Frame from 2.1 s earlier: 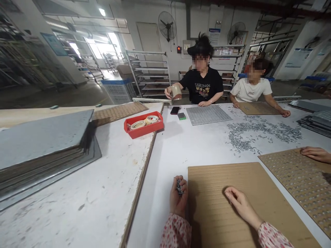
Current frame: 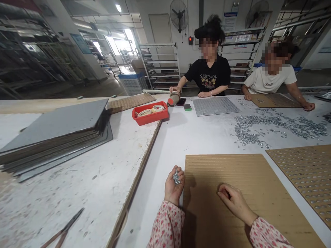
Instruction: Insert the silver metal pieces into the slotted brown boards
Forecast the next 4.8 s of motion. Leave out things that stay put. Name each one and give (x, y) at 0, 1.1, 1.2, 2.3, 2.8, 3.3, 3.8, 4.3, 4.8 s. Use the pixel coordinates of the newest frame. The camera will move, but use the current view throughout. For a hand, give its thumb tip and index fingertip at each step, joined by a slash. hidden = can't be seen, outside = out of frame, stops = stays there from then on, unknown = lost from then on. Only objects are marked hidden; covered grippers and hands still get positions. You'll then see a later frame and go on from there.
handful of silver metal pieces: (176, 178) (172, 177) (170, 177) (173, 180) (175, 180) (176, 182) (182, 182) (174, 181) (173, 181)
small silver metal piece: hidden hidden hidden hidden hidden hidden hidden (198, 221) (198, 229)
left hand: (178, 170)/(175, 168) (171, 166)/(171, 165) (170, 166)/(170, 165) (169, 171)/(171, 166) (173, 170)/(172, 168) (177, 171)/(175, 171) (180, 173)/(180, 172) (173, 173)/(172, 170) (171, 173)/(170, 170)
right hand: (219, 192)/(220, 195) (219, 180)/(222, 181) (218, 177)/(221, 178) (197, 237)/(199, 239) (197, 235)/(200, 239) (197, 234)/(202, 239) (185, 190)/(186, 188) (198, 220)/(201, 222) (199, 230)/(203, 234)

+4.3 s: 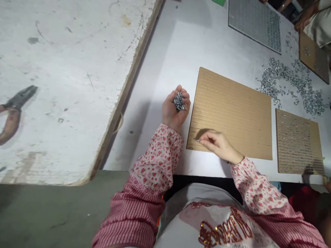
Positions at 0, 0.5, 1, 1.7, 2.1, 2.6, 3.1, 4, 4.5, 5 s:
small silver metal piece: (199, 141) (193, 144) (191, 143) hidden hidden hidden hidden hidden hidden hidden
right hand: (199, 140)/(200, 142) (195, 146)/(197, 148) (193, 143)/(199, 146) (191, 147)/(192, 149) (195, 149)/(195, 150) (190, 148)/(190, 150) (191, 147)/(193, 149) (193, 152)/(192, 149) stops

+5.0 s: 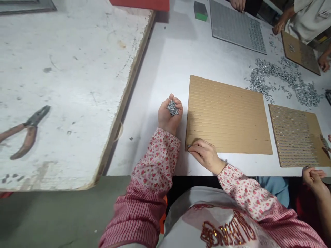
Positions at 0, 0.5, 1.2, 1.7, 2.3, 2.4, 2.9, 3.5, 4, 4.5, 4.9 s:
handful of silver metal pieces: (173, 107) (173, 107) (176, 109) (182, 109) (171, 108) (172, 109) (173, 109) (175, 109) (181, 108) (179, 108) (177, 107)
small silver metal piece: hidden hidden hidden hidden (197, 133) (196, 140) (188, 143) stops
small silver metal piece: hidden hidden hidden hidden hidden hidden hidden hidden hidden (193, 119) (189, 137)
left hand: (171, 99)/(171, 96) (171, 98)/(171, 95) (176, 99)/(176, 96) (180, 101)/(181, 96) (173, 100)/(171, 98) (172, 100)/(170, 98) (173, 100)/(172, 98) (175, 100)/(173, 98) (180, 99)/(181, 95) (177, 99)/(177, 94) (175, 99)/(176, 94)
right hand: (190, 152)/(188, 152) (193, 152)/(190, 151) (191, 151)/(190, 150) (185, 119)/(185, 116) (198, 135)/(196, 136) (198, 140)/(197, 141) (191, 143)/(189, 145) (190, 141)/(191, 143) (184, 117)/(184, 115) (192, 119)/(192, 120) (191, 137)/(191, 139)

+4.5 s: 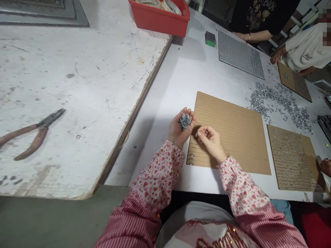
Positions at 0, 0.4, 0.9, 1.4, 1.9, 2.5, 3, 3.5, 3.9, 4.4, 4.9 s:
small silver metal piece: (198, 133) (192, 151) stops
small silver metal piece: hidden hidden hidden hidden (193, 131) (194, 145) (192, 148) stops
small silver metal piece: hidden hidden hidden hidden hidden hidden hidden hidden hidden (194, 133) (193, 144)
right hand: (197, 133)/(197, 133) (194, 150)/(194, 152) (192, 150)/(193, 152) (189, 132)/(189, 130) (195, 132)/(195, 133) (196, 145)/(197, 147) (193, 147)/(192, 149) (191, 133)/(191, 132) (192, 132)/(193, 134) (195, 133)/(195, 137) (194, 143)/(196, 146)

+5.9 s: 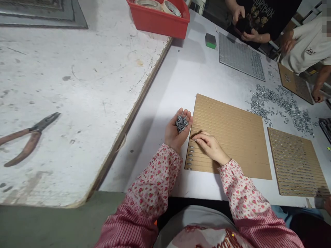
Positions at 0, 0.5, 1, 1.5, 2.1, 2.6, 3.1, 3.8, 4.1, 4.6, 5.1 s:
handful of silver metal pieces: (182, 123) (182, 124) (184, 124) (183, 127) (179, 126) (182, 125) (183, 126) (182, 125) (182, 125) (188, 129) (182, 125)
small silver metal piece: hidden hidden hidden hidden (200, 135) (194, 138) stops
left hand: (180, 114)/(181, 109) (181, 115)/(182, 111) (182, 116)/(184, 111) (184, 120)/(185, 113) (183, 119)/(182, 117) (182, 116)/(182, 114) (186, 115)/(185, 114) (185, 116)/(187, 114) (185, 118)/(183, 117) (194, 118)/(193, 117) (188, 115)/(184, 118)
right hand: (196, 139)/(193, 140) (194, 141)/(193, 143) (193, 135)/(193, 135) (191, 127)/(188, 126) (199, 136)/(198, 135) (195, 138)/(193, 139) (194, 137)/(193, 139) (199, 126)/(197, 127) (194, 133)/(193, 134) (195, 125)/(194, 123) (197, 125)/(197, 125)

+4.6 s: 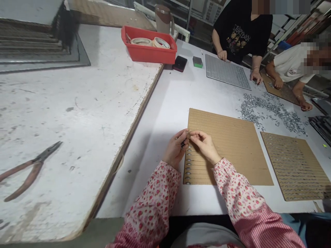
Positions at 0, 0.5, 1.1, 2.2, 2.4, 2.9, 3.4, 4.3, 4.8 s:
handful of silver metal pieces: (183, 143) (178, 140) (178, 141) (176, 141) (176, 140) (180, 142) (180, 139) (178, 139) (178, 141)
left hand: (187, 132)/(188, 131) (182, 130)/(179, 133) (181, 134)/(180, 131) (179, 131)/(178, 130) (180, 130)/(177, 131) (184, 130)/(182, 130) (190, 132)/(188, 136) (180, 128)/(179, 133) (183, 132)/(181, 132)
right hand: (190, 138)/(189, 136) (192, 138)/(192, 138) (191, 143)/(191, 145) (193, 132)/(195, 134) (189, 136)/(190, 139) (191, 136)/(192, 138) (188, 136)/(190, 136) (192, 135)/(193, 138) (189, 135)/(189, 135)

